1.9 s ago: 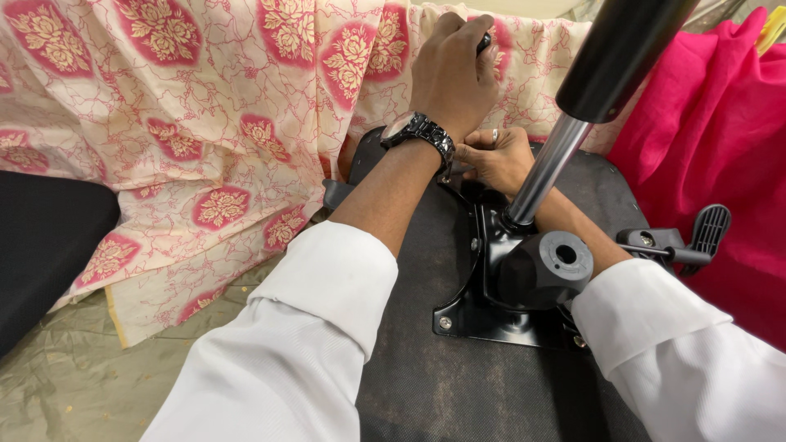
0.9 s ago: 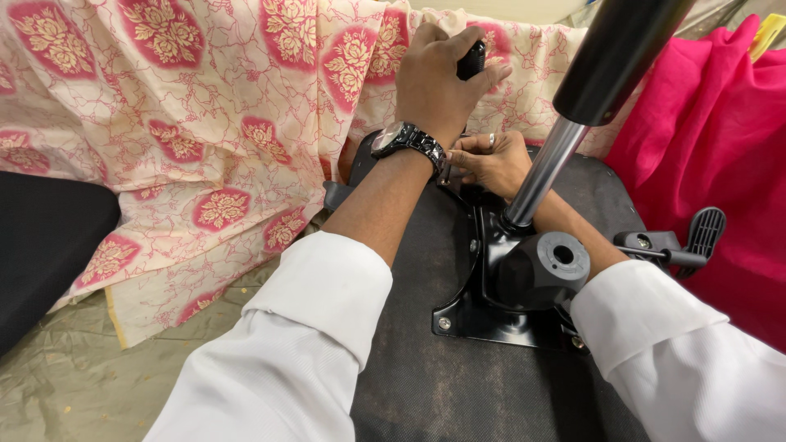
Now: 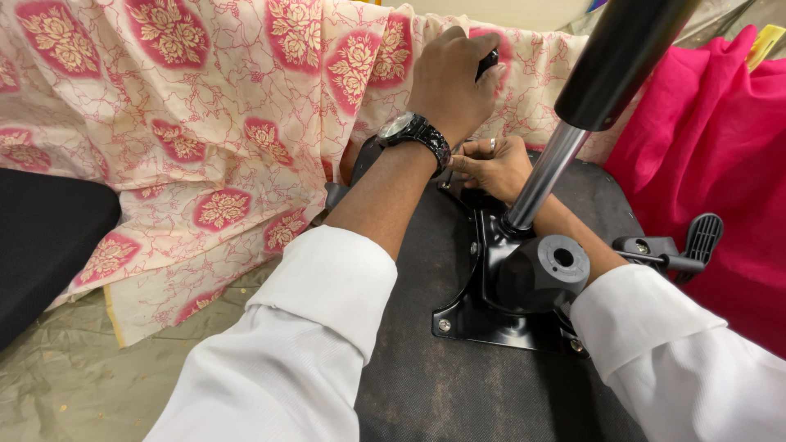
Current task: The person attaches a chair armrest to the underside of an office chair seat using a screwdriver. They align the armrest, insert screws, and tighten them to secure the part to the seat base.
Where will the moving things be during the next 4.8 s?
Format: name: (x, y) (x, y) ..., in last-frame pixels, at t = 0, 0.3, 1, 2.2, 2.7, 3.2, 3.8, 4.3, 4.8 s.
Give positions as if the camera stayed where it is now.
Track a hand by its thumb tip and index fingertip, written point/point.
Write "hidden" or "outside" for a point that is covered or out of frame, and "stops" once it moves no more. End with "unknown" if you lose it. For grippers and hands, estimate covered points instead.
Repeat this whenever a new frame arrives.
black-handled screwdriver: (479, 74) (465, 121) (466, 125) (463, 128) (464, 118) (442, 85) (379, 128) (408, 216) (409, 303)
left hand: (499, 68)/(494, 48) (491, 73)/(497, 50) (496, 70)/(496, 52) (494, 67)/(486, 48) (489, 75)/(500, 54) (461, 33)/(447, 7) (354, 119)/(355, 135) (420, 249)/(425, 221) (440, 318)/(431, 311)
right hand: (450, 159)/(451, 161) (448, 160)/(454, 162) (447, 161)/(453, 162) (445, 164)/(449, 163) (445, 163)/(450, 163) (499, 134)/(497, 133) (560, 160)/(537, 171) (569, 174)/(515, 194) (610, 233)/(545, 213)

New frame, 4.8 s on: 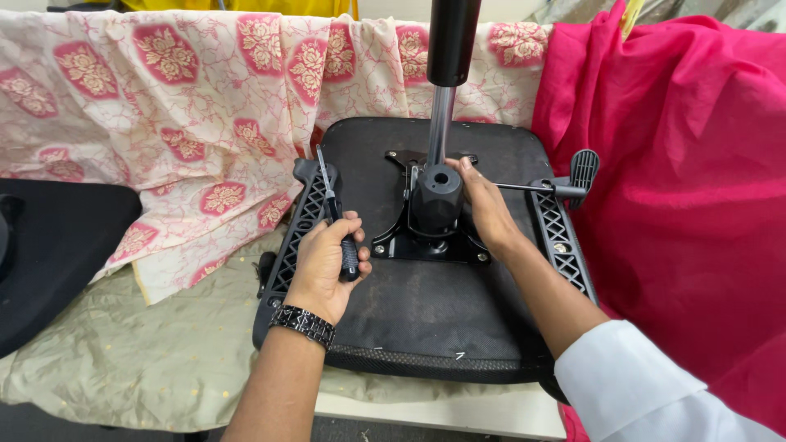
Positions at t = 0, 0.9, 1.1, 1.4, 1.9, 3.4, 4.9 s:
black-handled screwdriver: (335, 212) (223, 235) (207, 228) (214, 232) (221, 224) (287, 200) (417, 196)
left hand: (356, 221)/(352, 220) (250, 241)/(246, 238) (232, 239)/(232, 237) (223, 253)/(230, 253) (226, 245)/(238, 246) (257, 274)/(266, 266) (318, 166)/(323, 159)
right hand: (470, 162)/(445, 162) (424, 162)/(437, 155) (294, 191)/(308, 176) (222, 219)/(228, 219) (213, 221)/(227, 226) (272, 198)/(282, 200) (415, 214)/(418, 187)

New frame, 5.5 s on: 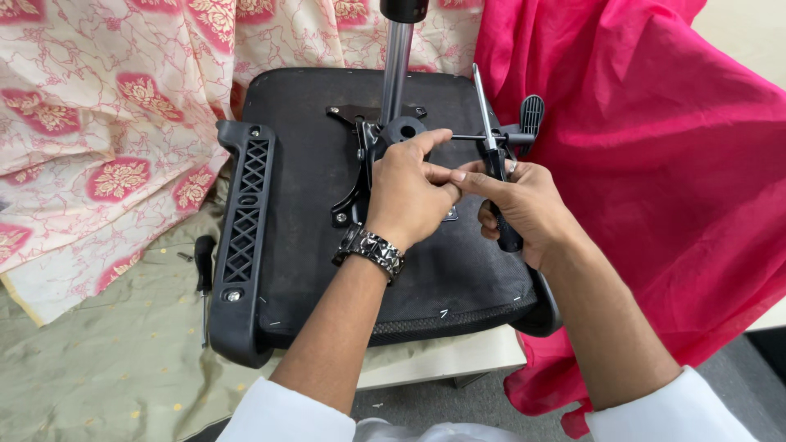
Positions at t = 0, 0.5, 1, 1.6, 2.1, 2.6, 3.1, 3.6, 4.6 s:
black-handled screwdriver: (494, 160) (426, 148) (264, 164) (262, 170) (270, 158) (268, 175) (260, 173) (259, 179) (257, 171)
small silver screw: (452, 176) (393, 186) (257, 204) (263, 199) (267, 196) (266, 202) (256, 198) stops
left hand: (458, 183)/(446, 131) (402, 195)/(396, 167) (263, 210)/(247, 191) (279, 225)/(236, 188) stops
right hand: (461, 174)/(461, 180) (398, 188)/(402, 183) (260, 198)/(270, 191) (257, 203)/(275, 194) (264, 189)/(268, 181) (262, 201)/(266, 193) (251, 201)/(262, 195) (257, 204)/(268, 192) (250, 195)/(255, 182)

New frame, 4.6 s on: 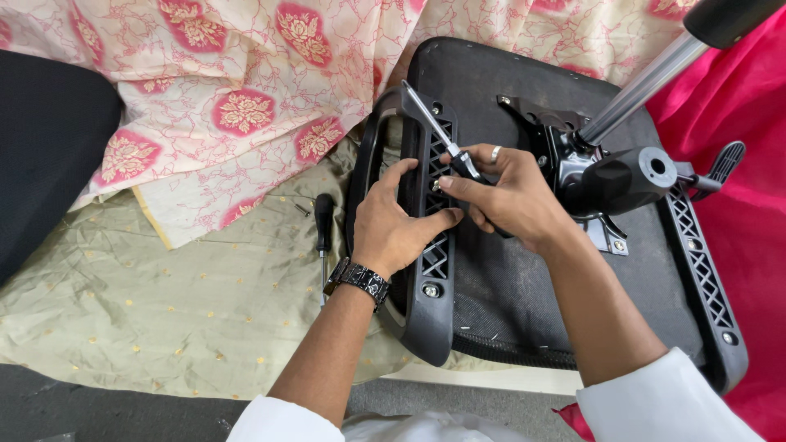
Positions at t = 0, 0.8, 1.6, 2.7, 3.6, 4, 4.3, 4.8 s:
black-handled screwdriver: (461, 160) (555, 103) (525, 115) (513, 107) (511, 102) (513, 105) (509, 104) (526, 118)
right hand: (449, 185)/(446, 169) (578, 75)/(638, 35) (541, 86)/(602, 27) (517, 81)/(595, 19) (522, 81)/(591, 21) (505, 75)/(578, 21) (502, 70)/(567, 20) (538, 79)/(590, 29)

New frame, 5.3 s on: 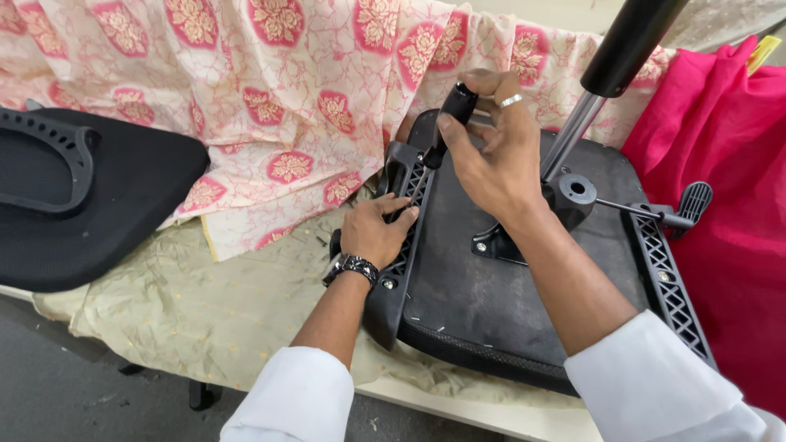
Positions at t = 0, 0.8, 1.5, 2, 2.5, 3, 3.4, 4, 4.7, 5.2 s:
black-handled screwdriver: (442, 139) (426, 138) (422, 140) (425, 140) (425, 140) (427, 142) (424, 141) (420, 140) (430, 141) (424, 136)
right hand: (444, 123)/(468, 88) (433, 118)/(458, 81) (434, 121)/(457, 88) (426, 118)/(457, 87) (435, 122)/(463, 89) (432, 117)/(465, 96) (433, 113)/(461, 90) (421, 114)/(449, 90) (434, 114)/(467, 88) (425, 113)/(453, 77)

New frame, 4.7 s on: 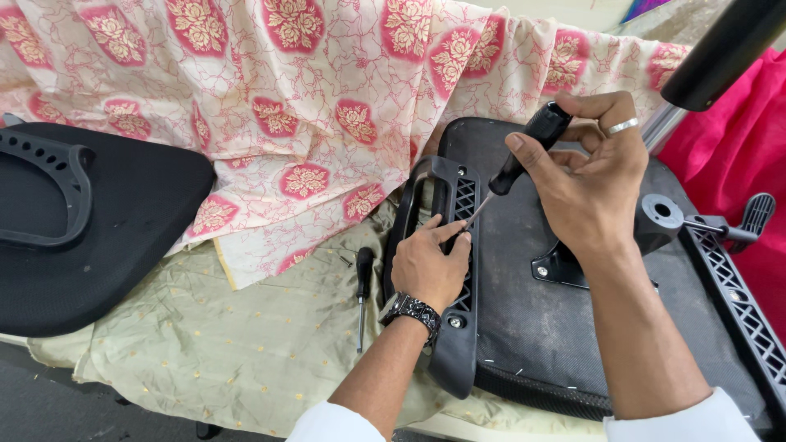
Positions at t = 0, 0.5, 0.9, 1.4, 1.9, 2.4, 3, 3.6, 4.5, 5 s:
right hand: (520, 136)/(563, 106) (512, 135)/(548, 94) (517, 143)/(551, 102) (521, 139)/(559, 106) (522, 150)/(568, 121) (530, 152)/(576, 128) (523, 153)/(567, 124) (526, 162)/(569, 125) (519, 159)/(555, 126) (509, 161)/(551, 128)

